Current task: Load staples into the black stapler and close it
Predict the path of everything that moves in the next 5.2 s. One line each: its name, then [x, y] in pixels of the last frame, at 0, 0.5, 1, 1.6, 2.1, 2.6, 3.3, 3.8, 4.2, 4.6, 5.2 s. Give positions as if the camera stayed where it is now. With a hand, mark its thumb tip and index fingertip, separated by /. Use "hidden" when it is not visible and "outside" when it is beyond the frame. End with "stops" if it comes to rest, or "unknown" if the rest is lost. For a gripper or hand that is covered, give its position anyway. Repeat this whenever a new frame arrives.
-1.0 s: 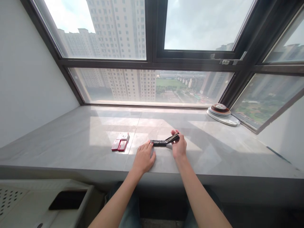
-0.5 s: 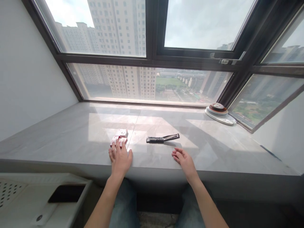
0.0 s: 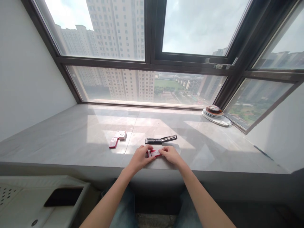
left hand: [155, 157]/[153, 151] [152, 155]/[153, 146] [152, 155]/[153, 146] [151, 150]/[151, 150] [150, 147]/[149, 143] [150, 151]/[150, 147] [151, 151]/[150, 146] stops
right hand: [160, 150]/[162, 155] [158, 151]/[158, 152] [162, 149]/[161, 150] [157, 157]/[158, 150] [157, 154]/[157, 152] [153, 146]/[152, 146] [153, 146]/[151, 146] [156, 144]/[155, 145] [152, 145]/[154, 148] [152, 144]/[153, 148] [154, 143]/[156, 148]

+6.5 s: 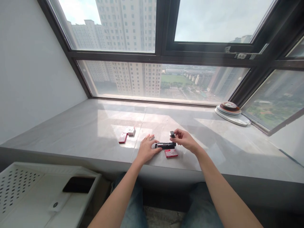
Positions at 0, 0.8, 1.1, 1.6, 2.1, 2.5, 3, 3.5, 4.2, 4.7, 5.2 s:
black stapler: [168, 144] [182, 146] [181, 147] [177, 147] stops
red and white staple box: [171, 153] [172, 156] [163, 151] [174, 154] stops
red and white staple box: [123, 138] [123, 138] [123, 138] [123, 138] [134, 146] [165, 149] [175, 151] stops
red and white staple box: [126, 130] [126, 130] [126, 130] [126, 130] [126, 130] [126, 130] [126, 130] [128, 142] [170, 148] stops
small white box: [132, 131] [132, 131] [132, 131] [132, 131] [132, 131] [132, 131] [132, 131] [132, 131] [132, 131] [132, 131] [145, 133]
left hand: [161, 148]/[159, 143] [162, 158]/[178, 152] [160, 154]/[167, 144] [163, 151]/[161, 140] [136, 152]/[135, 142] [167, 155]/[164, 142] [150, 131]/[151, 125] [130, 145]/[128, 138] [174, 156]/[171, 143] [175, 159]/[172, 140] [147, 131]/[145, 131]
right hand: [172, 139]/[173, 136] [181, 141]/[181, 142] [183, 142]/[181, 142] [184, 141]/[180, 142] [178, 145]/[178, 143] [177, 144]/[177, 144] [180, 143]/[178, 141] [177, 145]/[177, 143] [177, 146]/[176, 145] [179, 147]/[179, 141] [170, 158]/[176, 146]

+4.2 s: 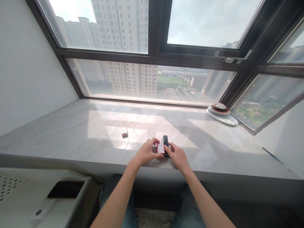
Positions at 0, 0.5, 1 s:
small white box: [124, 132] [124, 132] [137, 133]
left hand: [163, 156]/[161, 144] [164, 160]/[161, 140] [138, 132]/[136, 132]
right hand: [166, 146]/[167, 145] [169, 147]/[169, 142] [160, 159]/[166, 146]

